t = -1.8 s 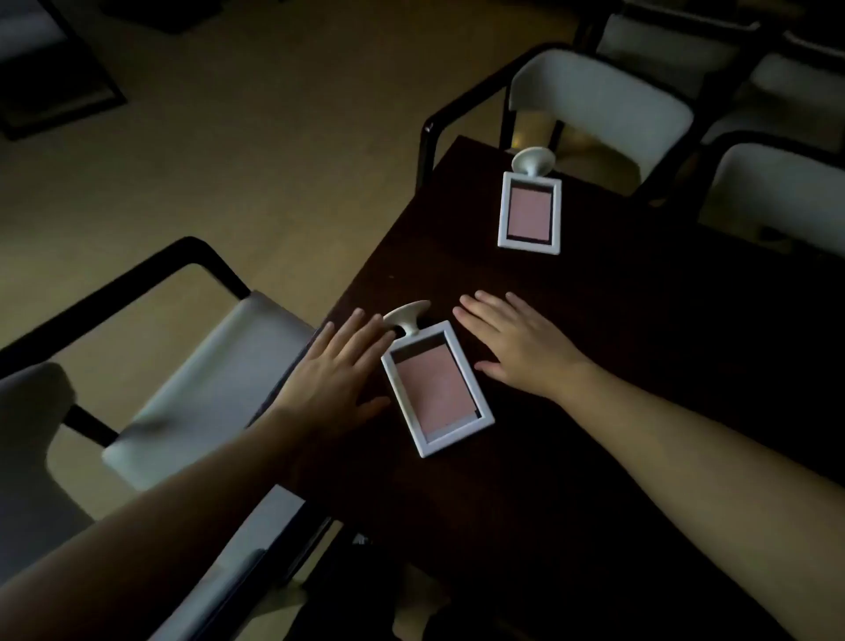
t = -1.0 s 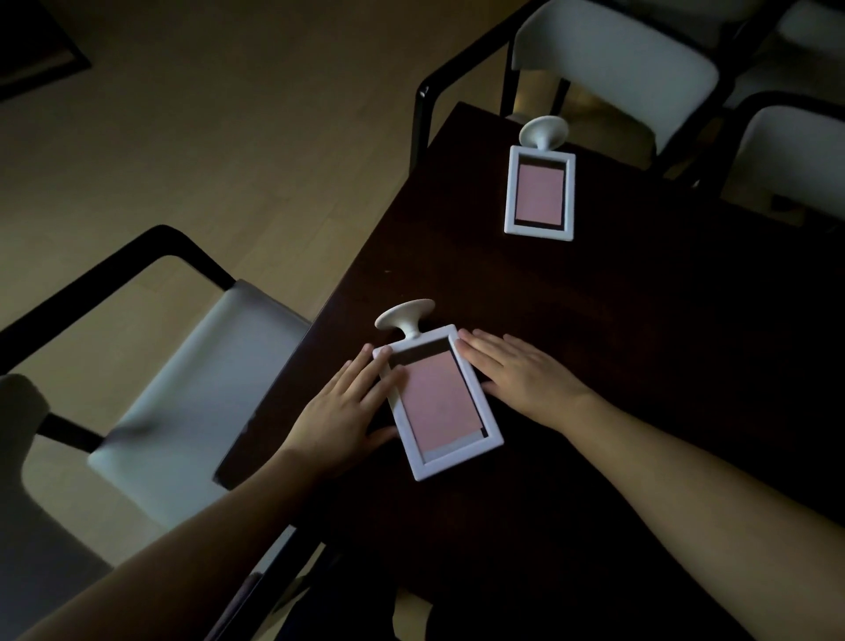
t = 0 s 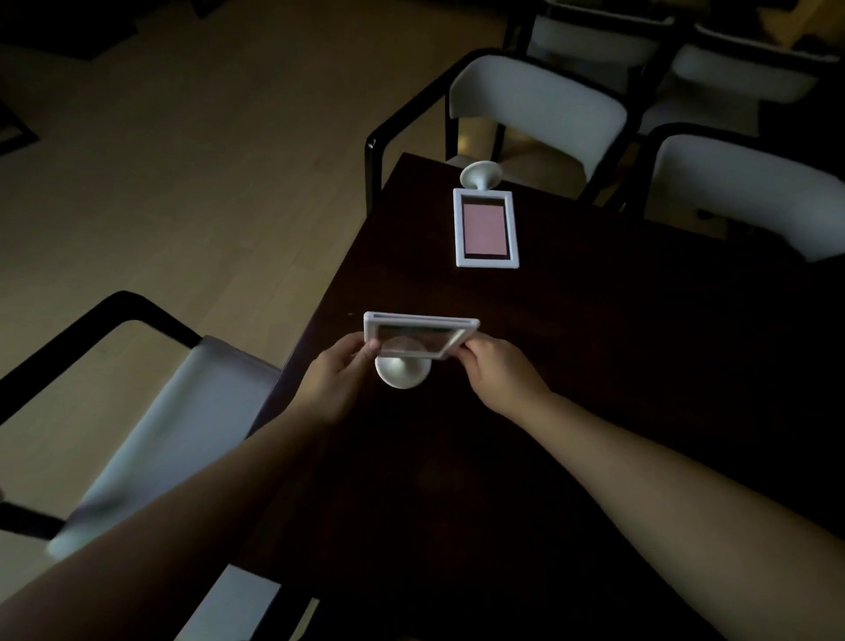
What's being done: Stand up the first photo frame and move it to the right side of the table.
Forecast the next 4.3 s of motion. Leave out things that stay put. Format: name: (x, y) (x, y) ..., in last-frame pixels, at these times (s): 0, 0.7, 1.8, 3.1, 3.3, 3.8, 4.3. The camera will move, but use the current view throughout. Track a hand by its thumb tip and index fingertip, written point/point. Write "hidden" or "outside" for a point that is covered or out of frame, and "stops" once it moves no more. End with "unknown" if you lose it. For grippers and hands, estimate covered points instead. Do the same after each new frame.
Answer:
white photo frame with pink and green card: (416, 340) (411, 325) (420, 328) (629, 465) (681, 495) (791, 523) outside
left hand: (374, 338)/(385, 338) (382, 363)/(370, 336) (388, 413)/(393, 363) (615, 580)/(616, 514) (674, 620)/(670, 549) outside/(771, 567) outside
right hand: (457, 348)/(445, 347) (447, 359)/(450, 341) (404, 409)/(416, 372) (618, 570)/(636, 522) (677, 609)/(692, 557) (779, 630)/(791, 579) outside

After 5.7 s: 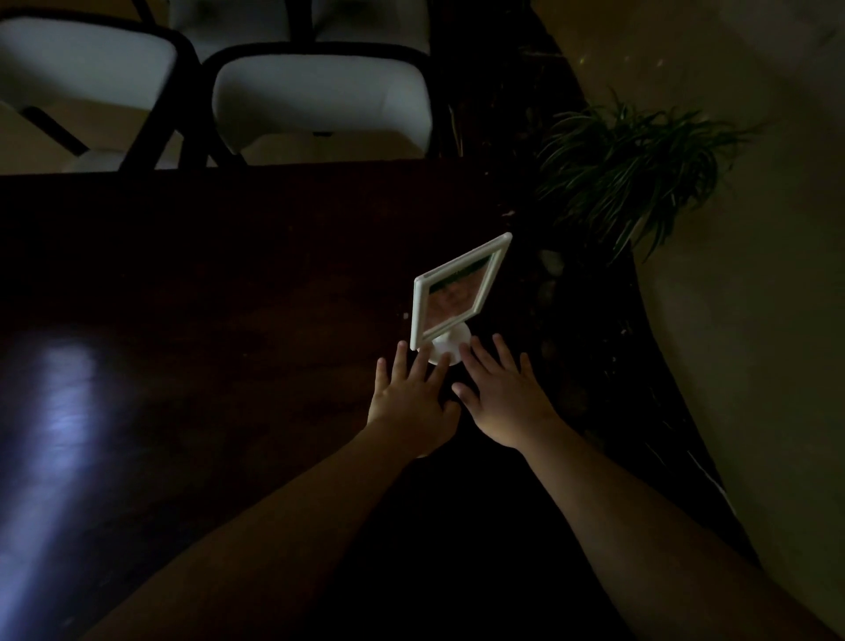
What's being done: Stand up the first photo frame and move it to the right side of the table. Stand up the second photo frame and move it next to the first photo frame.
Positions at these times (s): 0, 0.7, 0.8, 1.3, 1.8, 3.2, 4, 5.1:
left hand: (454, 396)/(445, 349) (437, 405)/(423, 350) (408, 419)/(390, 357) (134, 553)/(90, 464) outside outside outside outside
right hand: (456, 382)/(464, 343) (452, 390)/(464, 344) (436, 400)/(447, 350) (219, 501)/(244, 409) outside outside outside outside

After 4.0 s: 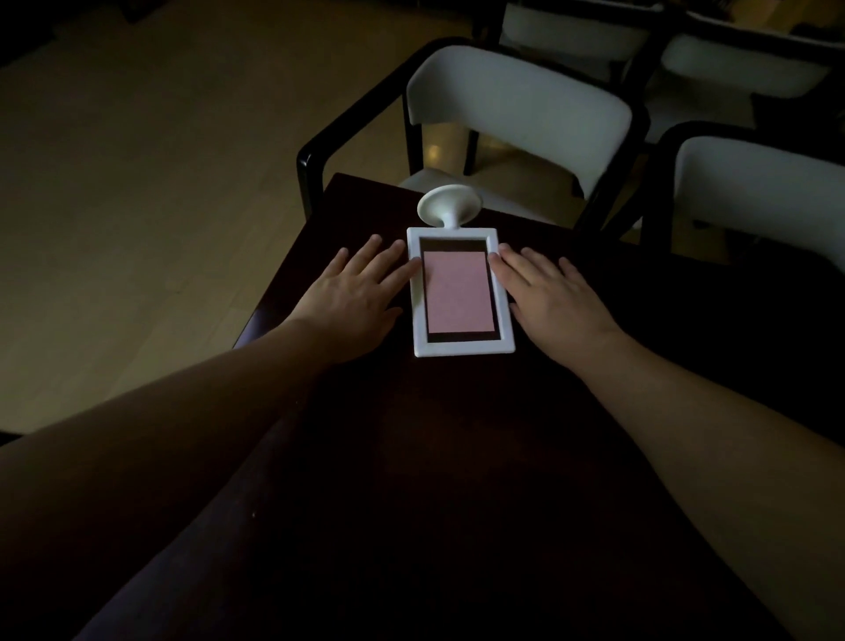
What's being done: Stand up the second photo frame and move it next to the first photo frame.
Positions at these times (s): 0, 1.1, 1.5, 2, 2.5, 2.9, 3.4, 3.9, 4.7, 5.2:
white photo frame with pink card: (458, 287) (474, 329) (463, 361) (463, 360) (465, 357) (475, 365) (539, 448) (752, 638) outside outside
left hand: (401, 308)/(416, 252) (405, 337)/(422, 313) (399, 351)/(404, 359) (395, 442)/(377, 395) (413, 495)/(419, 408) (416, 505)/(424, 417) (463, 598)/(475, 490) outside outside outside
right hand: (517, 300)/(498, 251) (529, 337)/(511, 318) (526, 375)/(511, 350) (507, 436)/(526, 391) (442, 492)/(450, 425) (441, 506)/(451, 439) (477, 598)/(499, 518) outside outside outside

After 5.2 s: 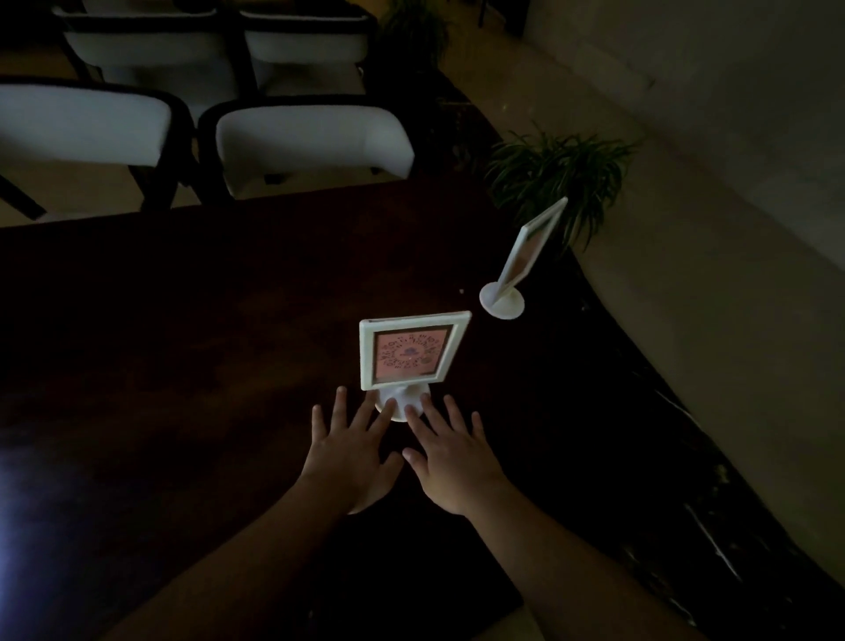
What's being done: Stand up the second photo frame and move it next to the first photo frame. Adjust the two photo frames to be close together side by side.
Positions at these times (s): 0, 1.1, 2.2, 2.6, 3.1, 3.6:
white photo frame with pink and green card: (528, 252) (528, 252) (528, 252) (513, 262) (510, 269) (510, 268)
white photo frame with pink card: (409, 355) (453, 288) (499, 259) (502, 259) (496, 262) (489, 262)
left hand: (403, 447)/(392, 393) (457, 366)/(436, 327) (452, 267)/(408, 228) (499, 234)/(495, 200) (483, 234)/(498, 219) (475, 232)/(488, 218)
right hand: (406, 445)/(410, 401) (455, 364)/(454, 332) (547, 263)/(536, 245) (556, 218)/(535, 186) (549, 218)/(533, 218) (550, 214)/(537, 218)

